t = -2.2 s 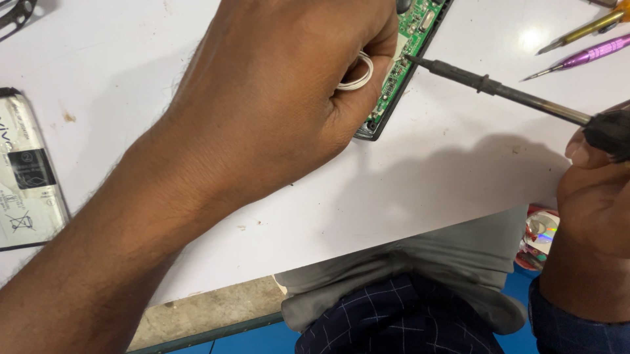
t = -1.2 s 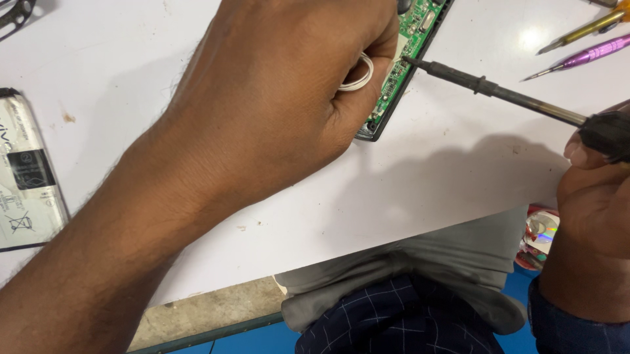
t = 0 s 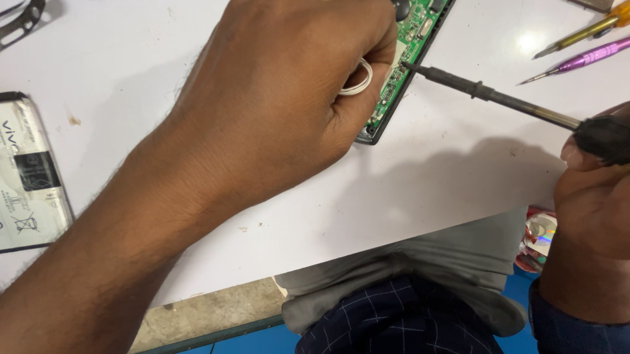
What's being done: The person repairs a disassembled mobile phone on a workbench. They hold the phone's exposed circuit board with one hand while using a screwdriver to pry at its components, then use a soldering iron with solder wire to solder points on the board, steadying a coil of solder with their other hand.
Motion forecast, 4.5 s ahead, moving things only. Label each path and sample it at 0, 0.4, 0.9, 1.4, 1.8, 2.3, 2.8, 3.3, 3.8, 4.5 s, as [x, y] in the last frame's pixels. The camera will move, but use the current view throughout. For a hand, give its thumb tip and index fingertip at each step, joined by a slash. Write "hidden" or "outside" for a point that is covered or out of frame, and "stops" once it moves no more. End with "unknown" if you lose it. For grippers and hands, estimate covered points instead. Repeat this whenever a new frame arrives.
soldering iron with blue and yellow handle: hidden hidden [590, 131] [593, 129] [602, 124] [573, 129] [564, 129] stops
left hand: [379, 62]/[370, 76] [370, 72]/[370, 63] [368, 76]/[369, 63] [376, 69]/[371, 58] [377, 68]/[369, 59] [379, 68]/[371, 59] [376, 71]/[368, 61] [375, 73]/[368, 59] unknown

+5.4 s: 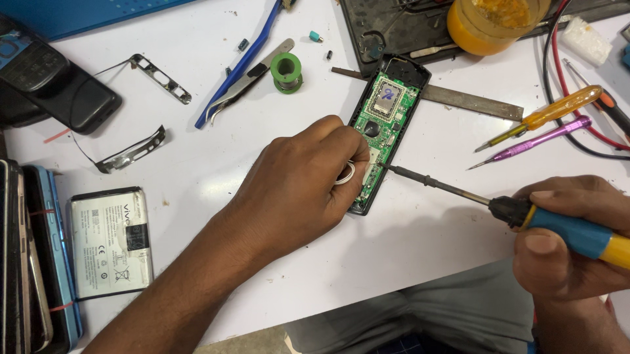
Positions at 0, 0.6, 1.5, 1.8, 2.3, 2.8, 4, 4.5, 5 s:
soldering iron with blue and yellow handle: [504, 208] [506, 210] [503, 209] [503, 209] [502, 211] [502, 208] [510, 210] [530, 200] [552, 179]
right hand: [533, 225]/[546, 189] [538, 224]/[548, 189] [532, 222]/[545, 189] [533, 223]/[546, 190] [532, 225]/[545, 193] [532, 223]/[546, 189] [542, 228]/[547, 192] [583, 229]/[573, 183] [607, 208]/[599, 176]

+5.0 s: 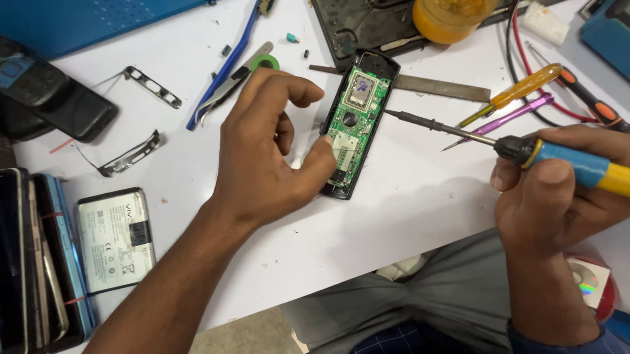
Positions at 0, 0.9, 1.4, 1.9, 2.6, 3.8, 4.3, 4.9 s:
soldering iron with blue and yellow handle: [509, 148] [523, 114] outside [536, 39] [510, 83] [521, 165] [526, 139] [460, 169]
left hand: [318, 147]/[311, 104] [288, 99]/[289, 96] [286, 94]/[284, 83] [296, 97]/[293, 81] [295, 98]/[296, 79] [338, 149]/[338, 136] [337, 149]/[332, 142] [325, 156]/[325, 141]
right hand: [551, 166]/[551, 142] [595, 92]/[537, 123] outside [612, 12]/[562, 14] [557, 87]/[538, 59] [547, 152]/[545, 174] [536, 158]/[529, 136] [456, 206]/[478, 174]

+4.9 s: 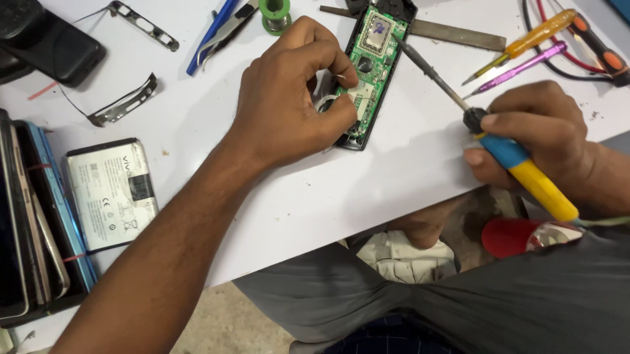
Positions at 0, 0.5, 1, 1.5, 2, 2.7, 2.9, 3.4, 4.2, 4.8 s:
soldering iron with blue and yellow handle: [475, 120] [475, 112] [499, 109] [505, 93] [527, 81] [537, 74] [541, 68] [556, 59] [562, 54] [560, 52]
left hand: [342, 104]/[342, 88] [340, 101]/[339, 84] [347, 104]/[342, 82] [349, 91]/[345, 74] [353, 92]/[346, 80] [352, 63]/[344, 63] [346, 62]/[338, 65] [344, 56]/[339, 54] [339, 63]/[335, 59] [339, 60]/[337, 49]
right hand: [468, 160]/[496, 123] [464, 148]/[494, 114] [503, 133]/[531, 91] [532, 103]/[538, 76] [567, 90]/[554, 73] [574, 83]/[550, 75] [581, 79]/[553, 72] [593, 70]/[562, 68] [601, 68]/[565, 69] [601, 66]/[577, 60]

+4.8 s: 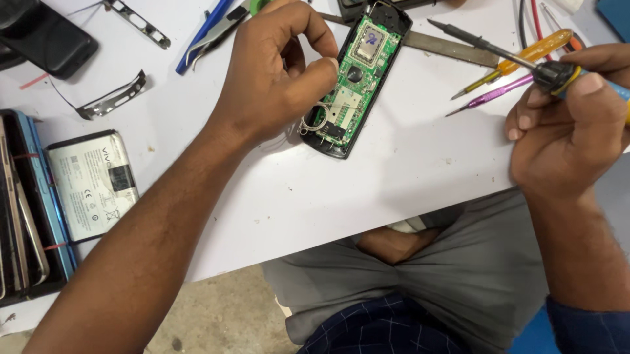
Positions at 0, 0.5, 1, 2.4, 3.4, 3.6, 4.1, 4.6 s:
soldering iron with blue and yellow handle: [548, 75] [552, 77] [562, 71] [549, 74] [526, 108] [517, 116] [528, 109] [519, 108]
left hand: [323, 69]/[322, 59] [325, 75]/[323, 69] [323, 77]/[319, 70] [317, 79]/[328, 68] [326, 88]/[332, 72] [327, 86]/[331, 59] [304, 76]/[304, 63] [327, 93]/[322, 93]
right hand: [588, 92]/[565, 83] [590, 95]/[565, 88] [593, 93]/[559, 91] [588, 90]/[547, 109] [562, 119]/[542, 108] [551, 124]/[541, 108] [559, 122]/[541, 112] [548, 119]/[539, 103]

